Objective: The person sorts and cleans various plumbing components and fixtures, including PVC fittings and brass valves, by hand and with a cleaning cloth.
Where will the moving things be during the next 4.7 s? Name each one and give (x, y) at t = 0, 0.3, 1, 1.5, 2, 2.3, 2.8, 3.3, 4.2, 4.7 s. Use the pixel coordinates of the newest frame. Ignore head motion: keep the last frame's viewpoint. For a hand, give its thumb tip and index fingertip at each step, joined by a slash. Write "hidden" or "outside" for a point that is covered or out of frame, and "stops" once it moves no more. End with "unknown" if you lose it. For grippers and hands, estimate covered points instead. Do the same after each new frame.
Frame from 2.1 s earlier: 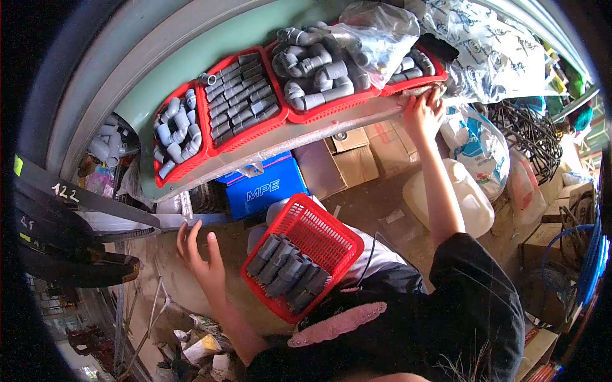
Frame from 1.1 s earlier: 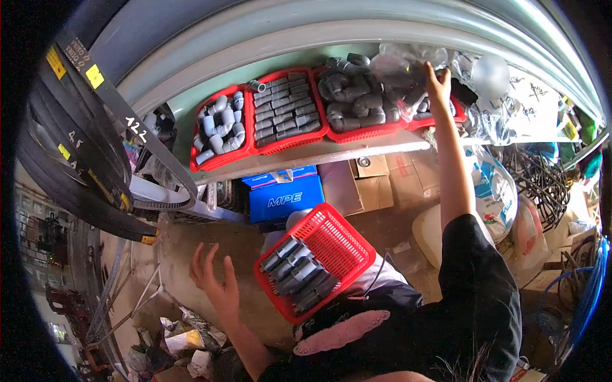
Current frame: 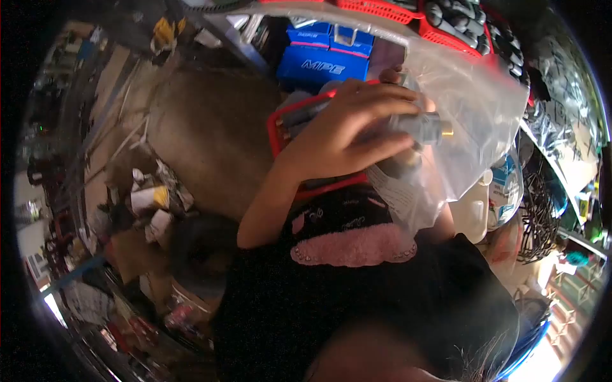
clear plastic bag: (449, 129) (435, 145) (424, 234) (427, 207) (407, 160) (406, 147) (396, 135) (380, 127) (387, 116) (378, 101)
left hand: (405, 139)/(414, 105) (398, 164)/(399, 147) (433, 218)/(444, 209) (346, 267)/(332, 249) (398, 152)/(363, 162) (381, 94)/(382, 115) (379, 121)/(383, 116) (377, 124)/(387, 125) (356, 124)/(364, 126) (372, 150)/(360, 128)
right hand: (427, 64)/(398, 53) (398, 83)/(377, 76) (482, 159)/(470, 125) (447, 149)/(433, 114) (476, 145)/(438, 119) (436, 185)/(411, 143) (395, 159)/(399, 135) (393, 155)/(413, 141) (418, 139)/(418, 139) (393, 113)/(392, 120)

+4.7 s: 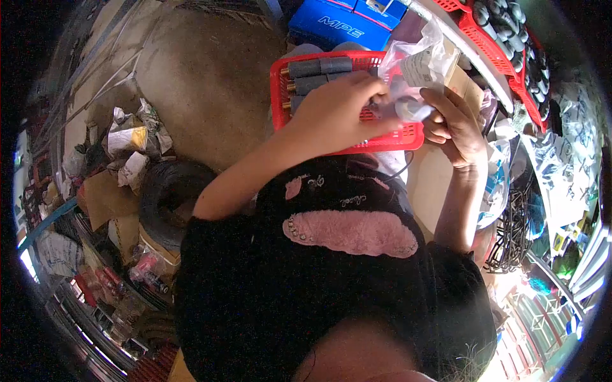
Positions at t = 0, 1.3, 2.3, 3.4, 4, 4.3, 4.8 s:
clear plastic bag: (413, 74) (411, 88) (412, 103) (456, 206) hidden hidden hidden
grey PVC fitting with brass thread: hidden hidden hidden (368, 105) (368, 105) (367, 109) (302, 81)
left hand: (395, 123)/(386, 96) (397, 60)/(377, 56) (420, 177)/(419, 165) (395, 75)/(401, 65) (368, 92)/(364, 80) (378, 99)/(365, 87) (271, 84)/(286, 80)
right hand: (427, 92)/(423, 99) (406, 122)/(409, 127) (429, 109)/(428, 100) (466, 211)/(462, 206) (438, 156)/(438, 157) (405, 118)/(416, 99) (398, 124)/(407, 124)

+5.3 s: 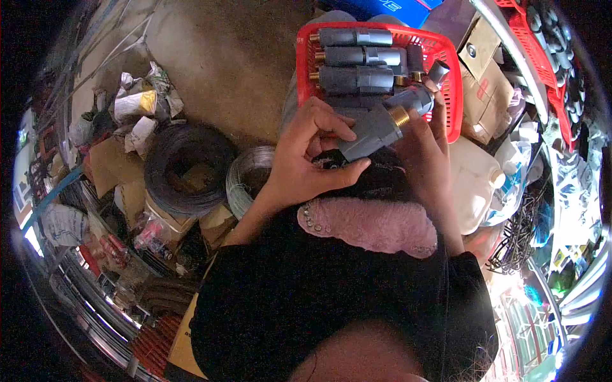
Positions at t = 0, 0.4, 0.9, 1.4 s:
grey PVC fitting with brass thread: (373, 132) (359, 132) (328, 84) (339, 97)
grey PVC fitting with brass thread: (411, 100) (405, 101) (364, 82) (373, 93)
left hand: (361, 164)/(348, 129) (352, 161)/(343, 135) (321, 111)/(302, 73) (324, 108)/(320, 87)
right hand: (408, 114)/(423, 82) (387, 126)/(422, 75) (381, 107)/(344, 64) (373, 104)/(356, 76)

